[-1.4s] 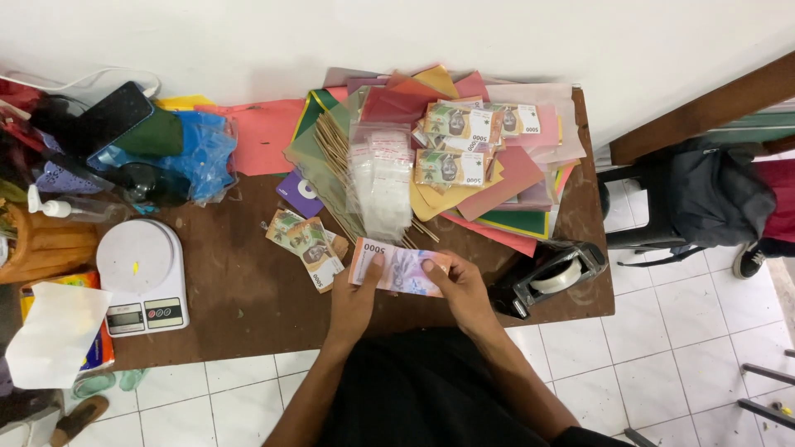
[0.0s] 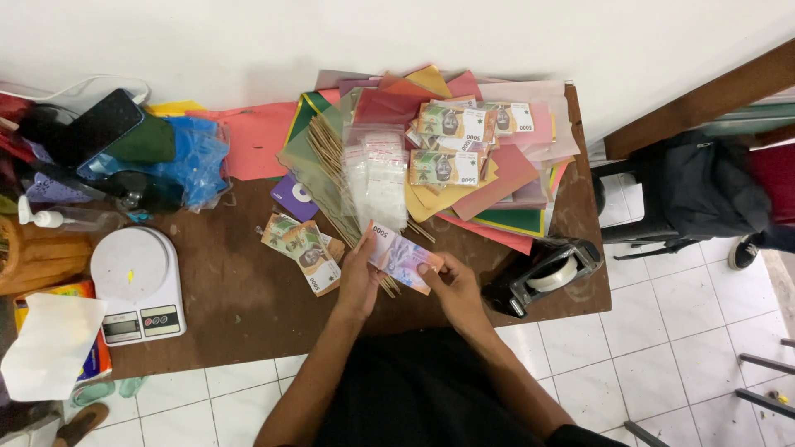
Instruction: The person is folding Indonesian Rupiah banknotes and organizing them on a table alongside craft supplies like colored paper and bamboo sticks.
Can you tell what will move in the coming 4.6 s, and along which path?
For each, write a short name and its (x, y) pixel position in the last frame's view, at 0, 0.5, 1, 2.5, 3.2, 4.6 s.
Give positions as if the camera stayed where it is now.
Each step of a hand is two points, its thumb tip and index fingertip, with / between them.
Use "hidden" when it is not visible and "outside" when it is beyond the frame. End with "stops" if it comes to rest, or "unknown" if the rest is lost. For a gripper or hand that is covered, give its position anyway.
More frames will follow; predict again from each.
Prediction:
purple and orange 5000 banknote: (402, 258) (404, 258) (404, 261) (408, 236) (409, 237) (426, 247)
small clear plastic sleeve: hidden hidden (379, 205) (379, 227) (394, 266) (390, 259)
left hand: (374, 235)/(382, 229) (381, 202)/(364, 189) (361, 193)/(359, 191) (371, 249)/(373, 233) (410, 268)/(402, 243) (379, 263)/(374, 257)
right hand: (420, 266)/(419, 263) (423, 270)/(418, 263) (426, 268)/(426, 242) (426, 247)/(415, 241) (420, 253)/(421, 251) (444, 253)/(457, 230)

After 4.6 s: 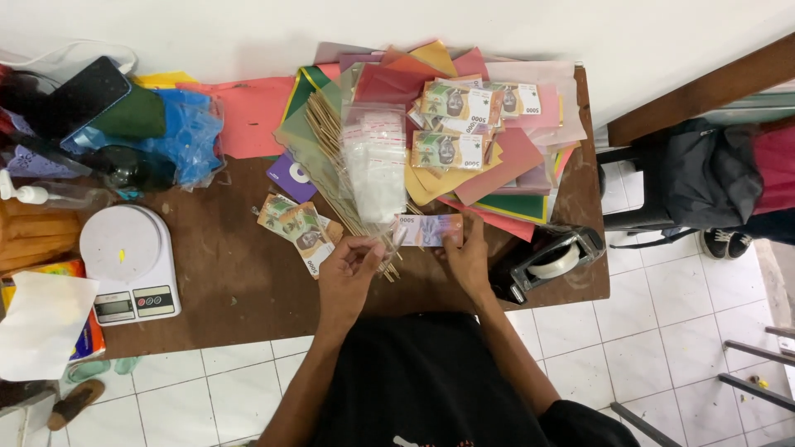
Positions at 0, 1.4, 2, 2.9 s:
purple and orange 5000 banknote: (429, 231) (424, 263) (428, 258) (485, 250)
small clear plastic sleeve: (393, 243) (399, 269) (404, 281) (409, 256)
left hand: (381, 247)/(376, 241) (393, 258)/(391, 248) (388, 252)/(385, 241) (398, 263)/(392, 244)
right hand: (447, 238)/(460, 214) (430, 259)/(432, 251) (436, 255)/(436, 254) (508, 259)/(506, 247)

